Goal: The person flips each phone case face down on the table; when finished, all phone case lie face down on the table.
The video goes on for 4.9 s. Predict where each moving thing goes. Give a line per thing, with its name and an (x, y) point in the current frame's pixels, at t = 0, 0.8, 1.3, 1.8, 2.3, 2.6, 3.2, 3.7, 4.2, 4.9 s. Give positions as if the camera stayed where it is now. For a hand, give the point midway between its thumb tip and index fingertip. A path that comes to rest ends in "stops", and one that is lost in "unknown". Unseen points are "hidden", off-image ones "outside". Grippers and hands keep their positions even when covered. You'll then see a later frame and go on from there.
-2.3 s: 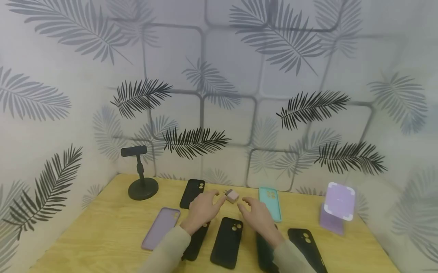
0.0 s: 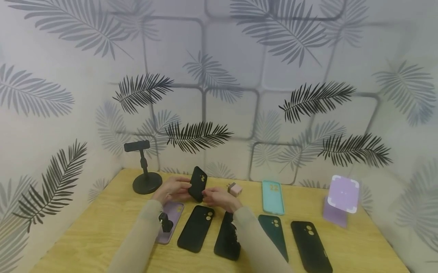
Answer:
lavender phone case: (172, 221) (172, 221) (172, 221) (172, 221) (172, 221) (172, 221) (172, 221) (172, 221) (162, 222) (161, 217)
left hand: (195, 179) (204, 181) (203, 184) (197, 184) (194, 183) (191, 183) (179, 189) (165, 202) (162, 209) (163, 202)
right hand: (206, 188) (207, 180) (211, 181) (212, 187) (211, 189) (212, 188) (195, 196) (180, 211) (177, 214) (175, 213)

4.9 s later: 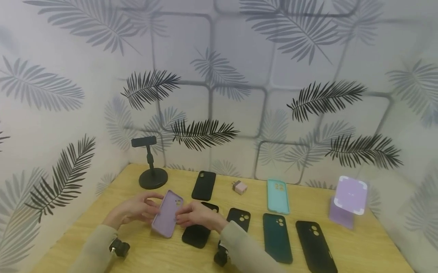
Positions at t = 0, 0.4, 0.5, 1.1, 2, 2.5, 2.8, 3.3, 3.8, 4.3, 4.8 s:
black phone case: (199, 229) (199, 229) (199, 229) (199, 229) (199, 229) (199, 229) (199, 229) (199, 229) (201, 224) (201, 221) (201, 219)
left hand: (168, 198) (178, 199) (179, 200) (176, 206) (171, 200) (184, 201) (192, 207) (196, 210) (197, 205) (200, 198) (204, 196)
right hand: (181, 209) (177, 200) (177, 201) (183, 204) (183, 209) (200, 203) (214, 204) (216, 211) (216, 209) (214, 210) (210, 206)

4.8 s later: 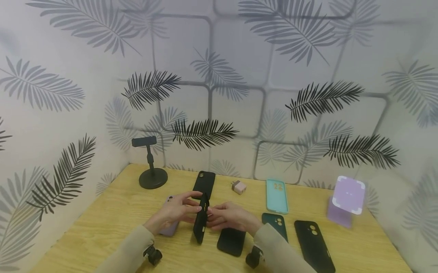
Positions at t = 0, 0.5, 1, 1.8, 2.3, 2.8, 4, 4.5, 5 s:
black phone case: (233, 234) (233, 234) (233, 234) (233, 234) (233, 234) (235, 227) (236, 224) (236, 225) (237, 230)
left hand: (204, 195) (209, 200) (205, 206) (214, 203) (226, 214) (232, 206) (237, 202) (237, 208) (235, 208)
right hand: (210, 205) (209, 203) (215, 210) (236, 204) (247, 212) (244, 211) (238, 205) (240, 207) (248, 216)

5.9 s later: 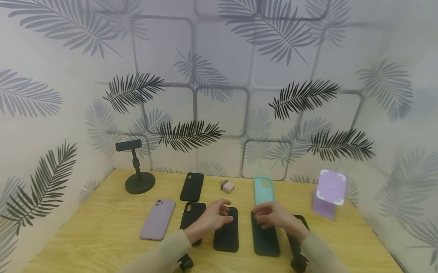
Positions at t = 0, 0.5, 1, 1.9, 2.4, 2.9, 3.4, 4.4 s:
dark green phone case: (265, 235) (265, 235) (265, 235) (256, 227) (259, 227) (263, 229) (263, 233) (261, 233)
left hand: (233, 205) (247, 211) (252, 215) (251, 208) (257, 210) (256, 213) (254, 213) (254, 194)
right hand: (252, 209) (271, 216) (271, 218) (260, 213) (257, 210) (265, 210) (270, 218) (271, 201)

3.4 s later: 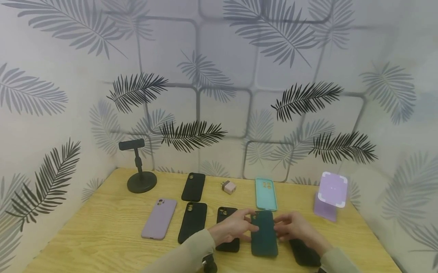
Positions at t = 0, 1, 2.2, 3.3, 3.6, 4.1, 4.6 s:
left hand: (255, 214) (256, 195) (255, 188) (261, 193) (260, 193) (258, 193) (264, 194)
right hand: (271, 219) (273, 202) (270, 194) (270, 188) (273, 191) (276, 198) (284, 198)

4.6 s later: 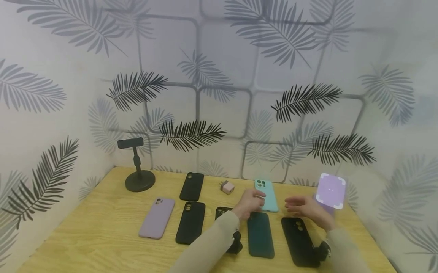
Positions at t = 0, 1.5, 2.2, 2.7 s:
black phone case: (300, 241) (294, 238) (288, 235) (294, 238)
left hand: (263, 195) (281, 218) (282, 219) (284, 226)
right hand: (282, 198) (295, 226) (283, 218) (292, 220)

